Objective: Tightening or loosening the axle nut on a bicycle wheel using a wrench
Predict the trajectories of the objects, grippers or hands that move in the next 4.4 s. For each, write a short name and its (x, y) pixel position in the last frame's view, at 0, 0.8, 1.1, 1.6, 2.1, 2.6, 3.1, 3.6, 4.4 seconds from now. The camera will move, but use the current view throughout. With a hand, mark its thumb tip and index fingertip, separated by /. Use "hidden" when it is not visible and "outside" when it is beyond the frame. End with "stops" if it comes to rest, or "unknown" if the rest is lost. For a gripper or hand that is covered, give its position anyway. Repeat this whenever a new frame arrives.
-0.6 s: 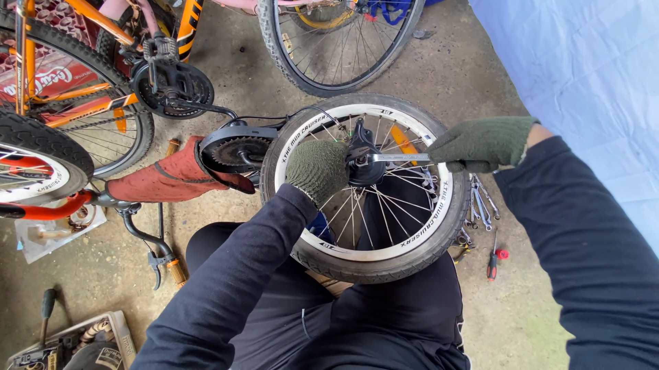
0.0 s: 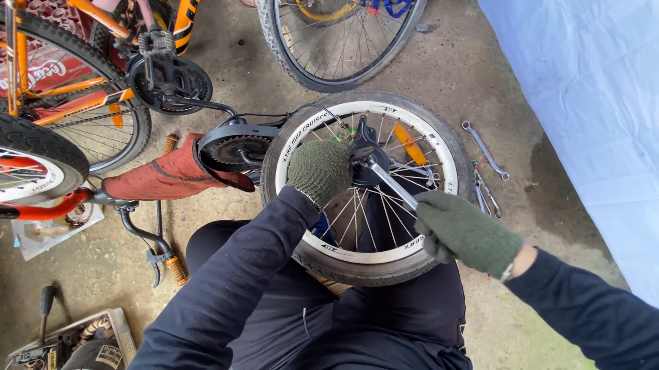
long silver ring wrench: (404, 194) (391, 206) (368, 211) (413, 174) (414, 165) (414, 164) (413, 165) (409, 170) (405, 175)
right hand: (423, 207)/(415, 202) (409, 237)/(379, 216) (364, 227)/(357, 225) (438, 186)/(428, 177) (471, 183)/(437, 175) (442, 164)/(437, 165) (440, 166)/(439, 171) (431, 181)/(423, 161) (418, 188)/(411, 178)

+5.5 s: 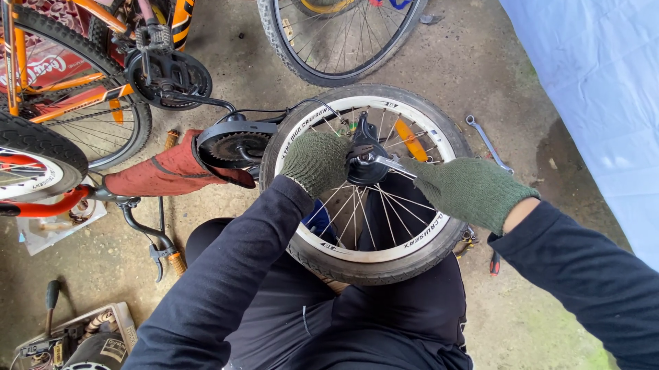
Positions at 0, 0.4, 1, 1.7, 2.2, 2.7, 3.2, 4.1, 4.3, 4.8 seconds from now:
long silver ring wrench: (407, 173) (398, 181) (368, 203) (425, 170) (391, 139) (380, 127) (383, 125) (382, 132) (384, 133) (429, 141)
red-handled pliers: (354, 153) (355, 151) (355, 150) (344, 149) (336, 148) (346, 161) (314, 147) (313, 103) (310, 101) (338, 141)
white-rimmed bicycle wheel: (366, 184) (366, 182) (366, 183) (367, 181) (367, 179) (367, 178) (373, 179) (374, 186) (375, 188) (379, 179)
left hand: (342, 160)/(336, 153) (342, 159)/(336, 155) (342, 156)/(336, 151) (347, 161)/(349, 134) (349, 166)/(345, 148) (357, 176)/(349, 154) (331, 155)/(326, 143) (311, 109)/(315, 101) (311, 105)/(312, 100) (348, 127)/(357, 127)
right hand: (422, 187)/(411, 171) (408, 198)/(400, 163) (362, 214)/(360, 207) (417, 188)/(409, 183) (393, 153)/(390, 158) (380, 142)/(379, 139) (371, 142)/(380, 132) (379, 151)/(382, 144) (383, 151)/(389, 144) (419, 157)/(412, 151)

